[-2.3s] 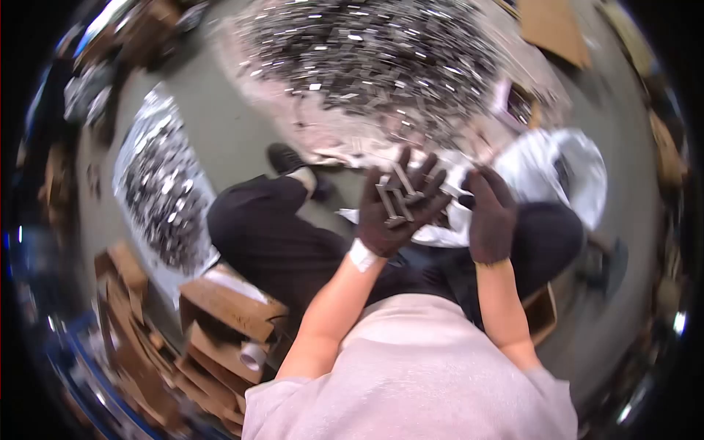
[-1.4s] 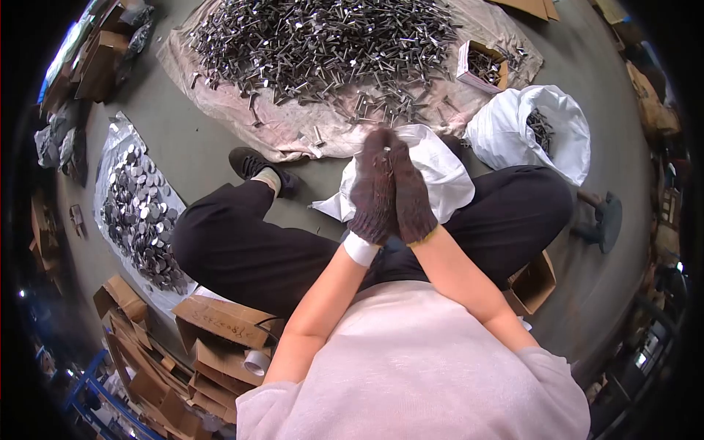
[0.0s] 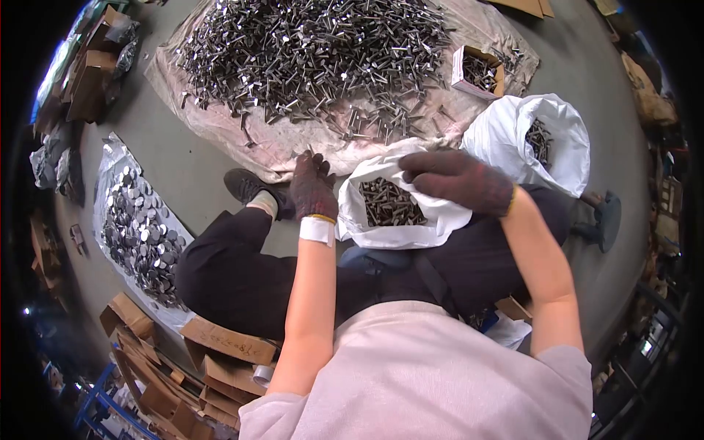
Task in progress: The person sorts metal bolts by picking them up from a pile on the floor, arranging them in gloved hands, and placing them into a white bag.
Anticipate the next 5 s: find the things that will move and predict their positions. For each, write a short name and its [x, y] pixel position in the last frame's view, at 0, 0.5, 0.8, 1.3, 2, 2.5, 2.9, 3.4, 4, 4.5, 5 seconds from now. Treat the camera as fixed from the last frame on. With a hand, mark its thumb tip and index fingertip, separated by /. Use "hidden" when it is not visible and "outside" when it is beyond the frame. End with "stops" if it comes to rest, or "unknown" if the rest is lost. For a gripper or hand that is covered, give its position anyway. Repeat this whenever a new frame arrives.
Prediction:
handful of metal bolts: hidden hidden hidden hidden hidden [362, 89] [344, 74] [332, 50] [335, 48] [362, 117] [364, 158]
left hand: [302, 156]/[309, 151] [382, 97]/[372, 80] [401, 96]/[390, 74] [405, 125]/[412, 91] [386, 111]/[394, 102] [373, 75]/[371, 78] [332, 58]/[337, 58] [308, 36]/[326, 31] [296, 36]/[326, 14] [366, 123]/[359, 92] [328, 141]/[365, 106]
right hand: [418, 186]/[403, 167] [474, 119]/[467, 92] [476, 111]/[470, 88] [476, 114]/[469, 91] [477, 123]/[467, 94] [471, 119]/[464, 98] [465, 122]/[457, 94] [455, 120]/[449, 96] [422, 82]/[418, 67] [419, 78]/[414, 73] [621, 211]/[630, 197]

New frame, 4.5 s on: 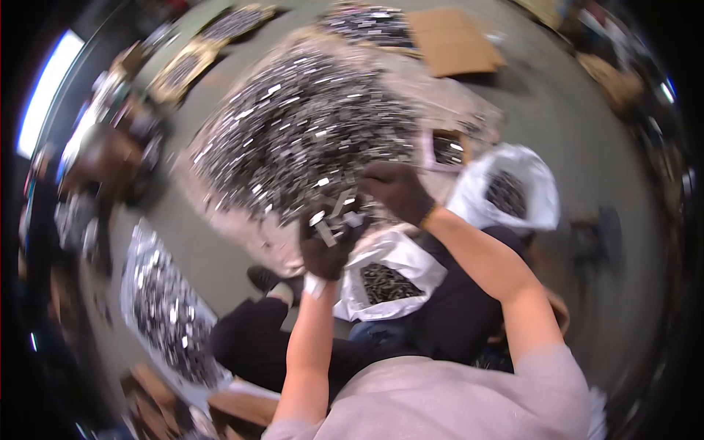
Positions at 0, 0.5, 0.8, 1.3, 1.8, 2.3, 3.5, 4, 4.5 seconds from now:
handful of metal bolts: [336, 218] [340, 246] [347, 253] [335, 283] [336, 284] [334, 290] [336, 287] [342, 297] [355, 306]
left hand: [339, 222]/[331, 201] [314, 237]/[334, 210] [312, 243]/[339, 218] [303, 277]/[324, 249] [305, 273]/[327, 247] [303, 277]/[325, 249] [306, 271]/[326, 246] [309, 273]/[340, 249] [325, 276]/[351, 261]
right hand: [366, 183]/[363, 180] [597, 214]/[602, 197] [589, 193]/[595, 177] [368, 270]/[366, 280] [352, 301]/[348, 297] [350, 311]/[354, 300] [406, 199]/[406, 193] [339, 260]/[341, 249] [338, 276]/[329, 265]

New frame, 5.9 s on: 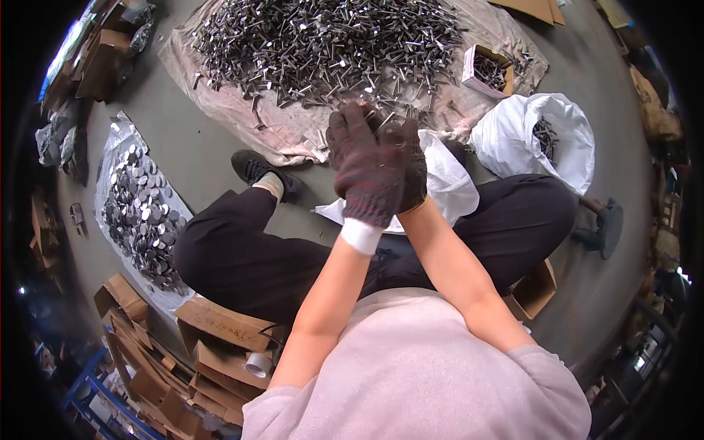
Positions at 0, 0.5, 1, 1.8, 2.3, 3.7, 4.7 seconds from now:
large pink cloth sheet: [341, 64] [341, 64] [341, 64] [341, 64] [367, 31] [343, 22] [338, 26]
handful of metal bolts: [383, 137] [388, 163] [398, 165] hidden hidden hidden hidden
flat metal strip: hidden hidden hidden hidden hidden [291, 146] [295, 113]
left hand: [329, 151]/[335, 124] [300, 172]/[327, 165] [306, 170]/[332, 165] [334, 134]/[330, 134] [345, 145]/[350, 157] [307, 142]/[307, 153] [315, 111]/[310, 118]
right hand: [419, 118]/[363, 106] [434, 128]/[381, 116] [443, 126]/[384, 127] [450, 107]/[458, 107] [439, 123]/[436, 140] [444, 108]/[440, 110] [376, 117]/[375, 128]

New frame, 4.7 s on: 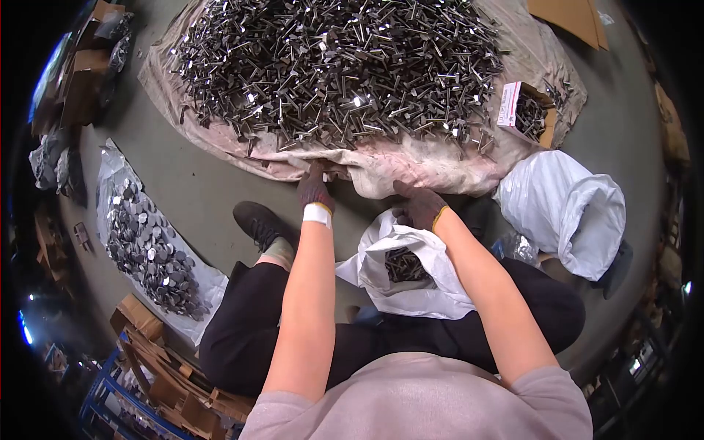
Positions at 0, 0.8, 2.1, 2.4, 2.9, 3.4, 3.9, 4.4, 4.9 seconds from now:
white woven bag of bolts: [407, 266] [407, 266] [407, 266] [407, 266] [407, 266] [407, 266] [415, 269] [419, 237] [421, 269]
large pink cloth sheet: [352, 84] [356, 76] [375, 73] [376, 73] [368, 74] [367, 73] [333, 75] stops
flat metal strip: [300, 165] hidden hidden hidden hidden [301, 159] [343, 239] hidden hidden
left hand: [324, 166]/[318, 168] [275, 187]/[278, 183] [357, 167]/[343, 155] [340, 169]/[345, 156] [319, 152]/[326, 151] [317, 165]/[318, 159] [358, 251]/[351, 247] [380, 252]/[377, 241] [385, 279]/[391, 273]
right hand: [397, 183]/[394, 192] [403, 192]/[399, 196] [434, 182]/[429, 182] [414, 155]/[404, 161] [414, 158]/[407, 149] [409, 169]/[404, 183] [425, 267]/[440, 228] [459, 211]/[452, 206] [449, 247]/[443, 240]

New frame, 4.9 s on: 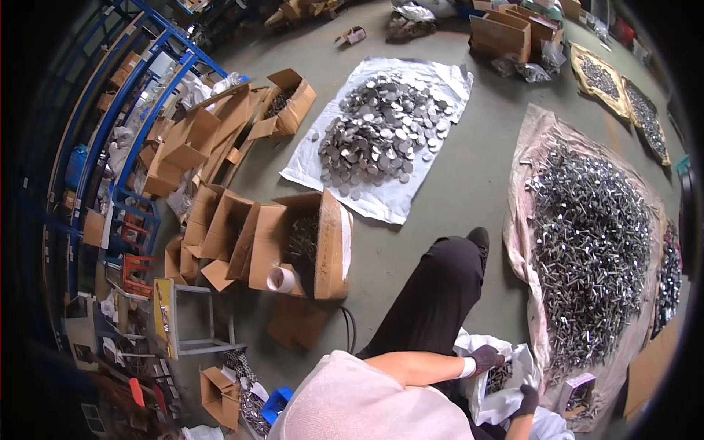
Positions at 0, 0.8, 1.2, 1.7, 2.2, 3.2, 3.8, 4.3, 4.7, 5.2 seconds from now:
white woven bag of bolts: [497, 379] [543, 360] [528, 361] [531, 350] [524, 341] [532, 334] [521, 327] [525, 321] [527, 318] [523, 323]
flat metal strip: hidden [542, 309] [522, 331] [524, 295] [525, 290] [559, 279] [533, 325] [538, 284] [538, 282] [506, 245]
left hand: [505, 359]/[498, 361] [532, 325]/[531, 328] [512, 345]/[512, 341] [518, 311]/[518, 307] [525, 303]/[523, 301] [555, 290]/[551, 291] [528, 329]/[522, 332] [532, 295]/[533, 290] [536, 289]/[532, 288] [560, 294]/[557, 297]
right hand: [520, 387]/[518, 382] [575, 359]/[575, 350] [565, 358]/[569, 351] [570, 346]/[565, 347] [539, 343]/[549, 331] [560, 330]/[565, 321] [547, 334]/[552, 322] [530, 336]/[531, 331] [552, 323]/[547, 318] [590, 326]/[587, 318]

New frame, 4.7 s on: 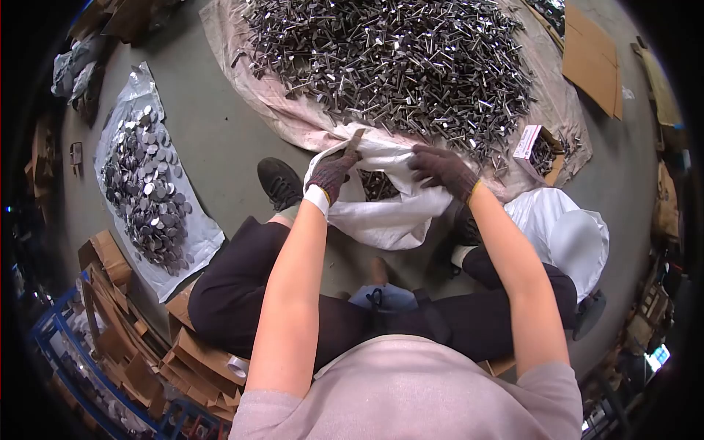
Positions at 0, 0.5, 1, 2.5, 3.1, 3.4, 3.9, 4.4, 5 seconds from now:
flat metal strip: [353, 143] [249, 203] [135, 293] hidden hidden hidden hidden hidden hidden
handful of metal bolts: hidden hidden hidden hidden hidden hidden [438, 118] [486, 89] [454, 106]
left hand: [356, 154]/[357, 150] [370, 152]/[372, 155] [147, 298]/[155, 285] [165, 208]/[174, 185] [400, 259]/[393, 234] [416, 232]/[410, 207] [430, 187]/[430, 155] [453, 88]/[458, 100] [441, 78]/[464, 77]
right hand: [414, 165]/[407, 159] [463, 130]/[448, 124] [522, 160]/[513, 156] [500, 169]/[500, 161] [413, 133]/[408, 101] [412, 130]/[411, 112] [433, 128]/[427, 117] [485, 88]/[481, 76] [518, 148]/[522, 126]

